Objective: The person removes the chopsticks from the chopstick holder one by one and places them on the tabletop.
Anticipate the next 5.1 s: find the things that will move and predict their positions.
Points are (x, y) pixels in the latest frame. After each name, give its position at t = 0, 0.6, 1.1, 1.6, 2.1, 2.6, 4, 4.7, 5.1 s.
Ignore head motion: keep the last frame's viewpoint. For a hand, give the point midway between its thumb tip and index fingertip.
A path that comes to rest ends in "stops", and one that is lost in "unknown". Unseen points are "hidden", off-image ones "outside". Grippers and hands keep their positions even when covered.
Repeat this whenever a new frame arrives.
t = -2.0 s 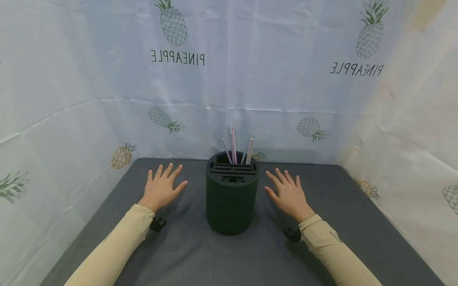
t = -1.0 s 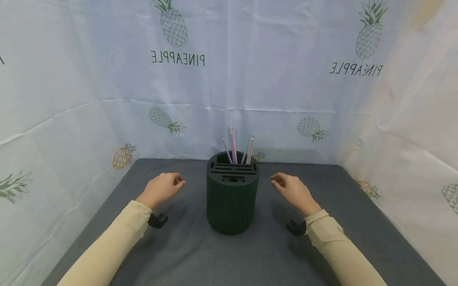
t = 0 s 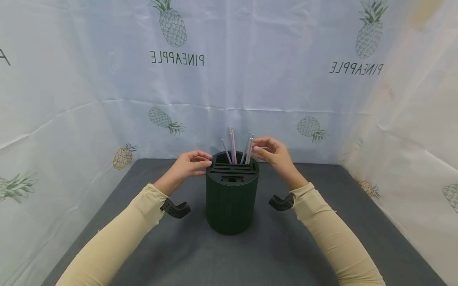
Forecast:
pale green chopstick: (250, 156) (249, 156) (248, 156) (248, 156) (248, 156) (248, 155) (285, 140) (270, 203) (269, 210)
right hand: (254, 146) (251, 151) (250, 152) (249, 153) (249, 153) (249, 153) (289, 106) (268, 177) (266, 187)

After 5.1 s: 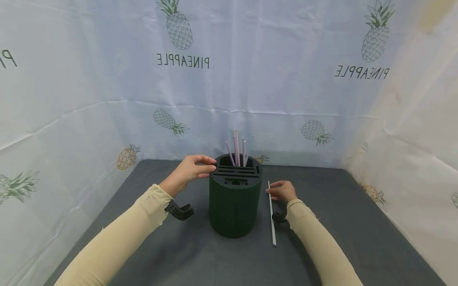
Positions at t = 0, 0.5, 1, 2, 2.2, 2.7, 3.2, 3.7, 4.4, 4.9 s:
light blue chopstick: (247, 158) (247, 158) (247, 158) (247, 158) (247, 158) (247, 158) (247, 156) (250, 149) (284, 136) (284, 185)
right hand: (269, 190) (267, 194) (270, 187) (259, 140) (253, 145) (248, 151) (248, 154) (254, 135) (296, 103) (285, 159)

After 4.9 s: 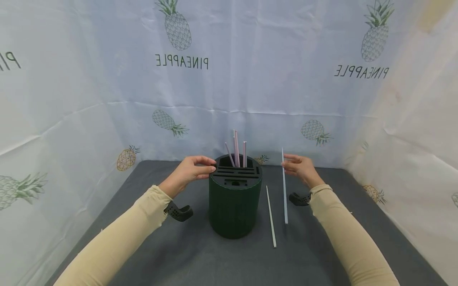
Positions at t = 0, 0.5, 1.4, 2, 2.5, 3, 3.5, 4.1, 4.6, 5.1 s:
light blue chopstick: (284, 186) (282, 209) (279, 216) stops
light blue chopstick: hidden hidden hidden hidden hidden hidden hidden (245, 160) (246, 156) (260, 120)
right hand: (285, 159) (280, 186) (275, 196) (274, 197) (274, 193) (276, 151) (249, 150) (245, 156) (247, 147) (267, 95)

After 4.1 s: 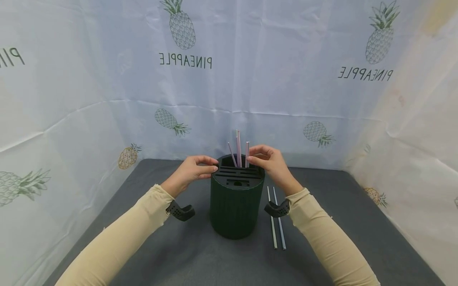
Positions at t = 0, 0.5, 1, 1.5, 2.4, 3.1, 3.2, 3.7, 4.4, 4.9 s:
light blue chopstick: (248, 160) (250, 156) (266, 120) (291, 144) (291, 214) (288, 218) stops
right hand: (247, 157) (250, 147) (271, 95) (299, 112) (288, 189) (283, 197) (283, 198) (282, 200) (283, 182) (272, 149)

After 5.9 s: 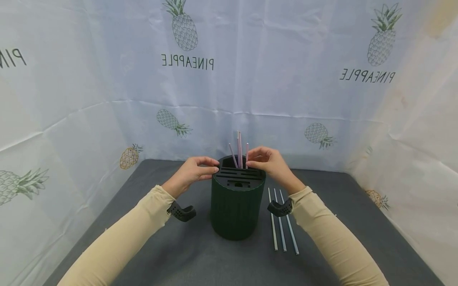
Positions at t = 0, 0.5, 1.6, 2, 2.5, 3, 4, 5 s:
pink chopstick: (247, 157) (247, 155) (299, 148) (298, 190) (299, 212) (298, 219) stops
right hand: (246, 161) (247, 159) (306, 124) (299, 166) (296, 191) (294, 200) (292, 204) (290, 164)

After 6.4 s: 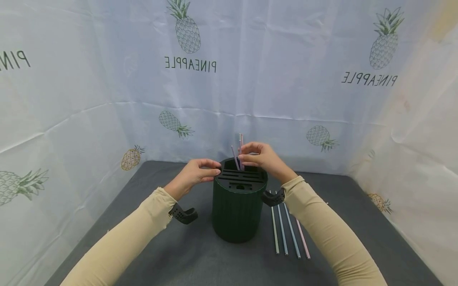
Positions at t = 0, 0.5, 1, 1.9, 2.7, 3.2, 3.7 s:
purple chopstick: (242, 155) (243, 156) (264, 130) (312, 175) (308, 222) (307, 226) (306, 227)
right hand: (239, 156) (241, 155) (270, 112) (318, 150) (303, 200) (302, 206) (300, 207)

